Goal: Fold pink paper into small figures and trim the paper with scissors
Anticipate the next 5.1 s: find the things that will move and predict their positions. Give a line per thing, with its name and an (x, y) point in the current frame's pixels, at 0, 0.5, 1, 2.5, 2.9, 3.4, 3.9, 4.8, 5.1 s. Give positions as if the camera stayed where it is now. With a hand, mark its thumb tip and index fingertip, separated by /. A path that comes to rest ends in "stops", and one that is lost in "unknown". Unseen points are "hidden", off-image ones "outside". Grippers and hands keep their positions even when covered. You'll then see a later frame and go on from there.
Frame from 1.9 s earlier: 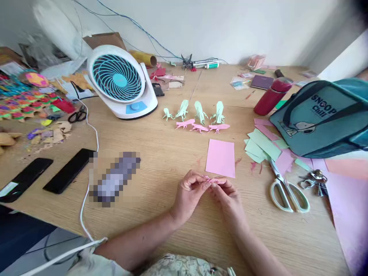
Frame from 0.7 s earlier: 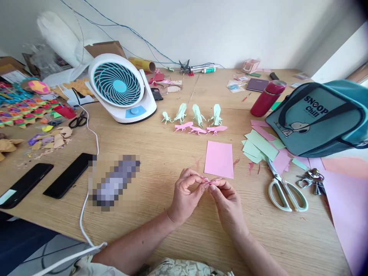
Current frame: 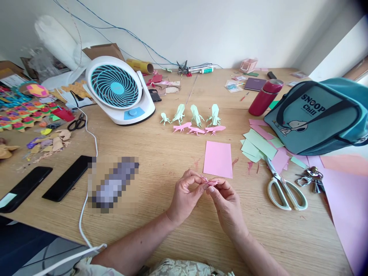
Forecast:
left hand: (210, 185)/(208, 187) (210, 189)/(211, 192) (207, 184)/(210, 187) (201, 185)/(200, 191) (201, 186)/(200, 192) (207, 185)/(207, 189) (209, 187)/(207, 189) (207, 186)/(206, 189) (206, 185)/(205, 190)
right hand: (209, 187)/(211, 184) (211, 187)/(213, 189) (210, 188)/(211, 188) (208, 191)/(206, 192) (209, 190)/(207, 192) (211, 187)/(212, 189) stops

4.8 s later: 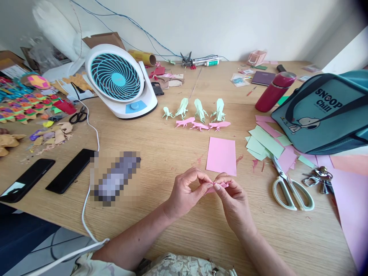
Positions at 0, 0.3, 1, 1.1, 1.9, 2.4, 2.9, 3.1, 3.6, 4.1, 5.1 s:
small folded pink paper figure: (216, 186) (217, 186) (216, 186) (215, 186) (216, 186) (215, 187) (214, 187) (214, 186) (213, 187) (210, 188) (214, 179)
left hand: (211, 183)/(210, 186) (210, 182)/(209, 187) (211, 182)/(210, 185) (211, 182)/(210, 185) (211, 184)/(211, 186) (209, 184)/(211, 186) (209, 181)/(208, 185) (208, 177)/(211, 181) (211, 181)/(208, 185) (207, 179)/(205, 185) (211, 180)/(213, 177)
right hand: (215, 185)/(216, 188) (214, 184)/(214, 187) (213, 185)/(214, 189) (213, 185)/(214, 188) (214, 186)/(216, 189) (214, 187)/(216, 191) (214, 183)/(214, 185) (217, 180)/(217, 183) (215, 182)/(214, 185) (211, 184)/(210, 182) (216, 180)/(218, 178)

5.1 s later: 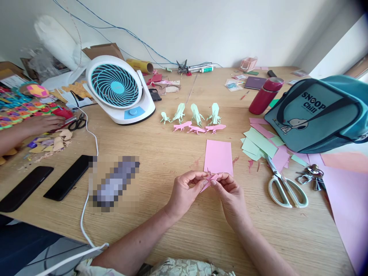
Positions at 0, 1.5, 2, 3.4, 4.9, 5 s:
left hand: (209, 181)/(210, 178) (210, 183)/(206, 189) (212, 186)/(206, 189) (213, 185)/(205, 185) stops
right hand: (213, 180)/(215, 179) (211, 185)/(211, 185) (212, 185)/(212, 183) (211, 185)/(211, 185) (210, 185)/(212, 189) (211, 186)/(212, 191)

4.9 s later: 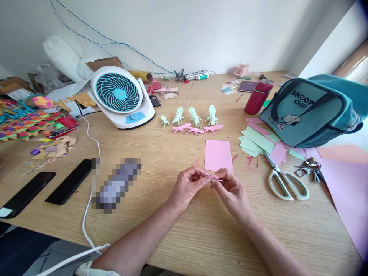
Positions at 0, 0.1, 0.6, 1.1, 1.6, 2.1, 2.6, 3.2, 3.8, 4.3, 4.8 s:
small folded pink paper figure: (213, 177) (213, 178) (212, 178) (211, 175) (206, 176) (202, 179) (209, 179) (208, 179) (211, 184) (212, 185) (208, 187)
left hand: (215, 178)/(208, 180) (215, 178)/(208, 180) (213, 179)/(209, 181) (213, 177)/(209, 181) (210, 174)/(209, 179) (210, 180)/(207, 183) (208, 172)/(210, 183) (207, 172)/(207, 174) (210, 178)/(211, 175) (210, 177)/(210, 178) (208, 176)/(204, 182)
right hand: (211, 179)/(212, 183) (211, 180)/(213, 185) (211, 180)/(213, 184) (211, 178)/(213, 182) (209, 178)/(209, 181) (211, 179)/(206, 175) (211, 178)/(211, 179) (208, 179)/(209, 179) (212, 179)/(209, 178) (211, 182)/(209, 181) (206, 185)/(206, 183)

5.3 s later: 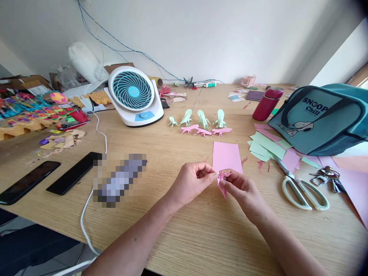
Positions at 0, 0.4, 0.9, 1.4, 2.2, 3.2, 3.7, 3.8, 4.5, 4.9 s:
small folded pink paper figure: (221, 183) (224, 183) (226, 186) (229, 186) (224, 176) (223, 179) (223, 172) (223, 172) (224, 173) (229, 182)
left hand: (221, 175)/(219, 179) (219, 176)/(220, 178) (219, 180)/(225, 184) (217, 183)/(228, 187) (222, 175)/(220, 177) (220, 176)/(220, 182) (219, 171)/(220, 172) (223, 173)/(221, 174) (224, 173)/(220, 176) (220, 182)/(227, 185)
right hand: (218, 180)/(218, 183) (220, 179)/(222, 183) (224, 181)/(222, 181) (229, 182)/(224, 182) (222, 178)/(220, 178) (220, 177)/(222, 184) (225, 174)/(225, 171) (225, 174)/(227, 174) (225, 175)/(225, 177) (228, 179)/(227, 176)

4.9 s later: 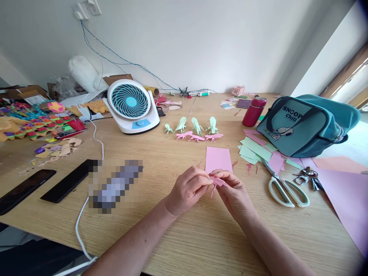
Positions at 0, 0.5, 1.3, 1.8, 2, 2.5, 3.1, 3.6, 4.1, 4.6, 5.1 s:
small folded pink paper figure: (217, 182) (214, 185) (201, 179) (198, 182) (203, 179) (210, 175) (213, 177) (208, 178) (206, 180) (206, 180) (208, 178)
left hand: (209, 183)/(215, 185) (208, 186)/(212, 187) (202, 179)/(200, 179) (198, 183)/(204, 181) (203, 178)/(206, 179) (209, 172)/(205, 174) (215, 182)/(211, 181) (214, 178)/(207, 178) (211, 174)/(206, 179) (213, 175)/(206, 181) (213, 174)/(212, 179)
right hand: (216, 180)/(216, 178) (216, 185)/(216, 186) (212, 190)/(207, 185) (214, 184)/(209, 184) (212, 185)/(208, 181) (208, 181)/(208, 179) (212, 178)/(214, 175) (213, 178)/(212, 175) (214, 183)/(209, 182) (215, 187)/(210, 186) (216, 186)/(209, 184)

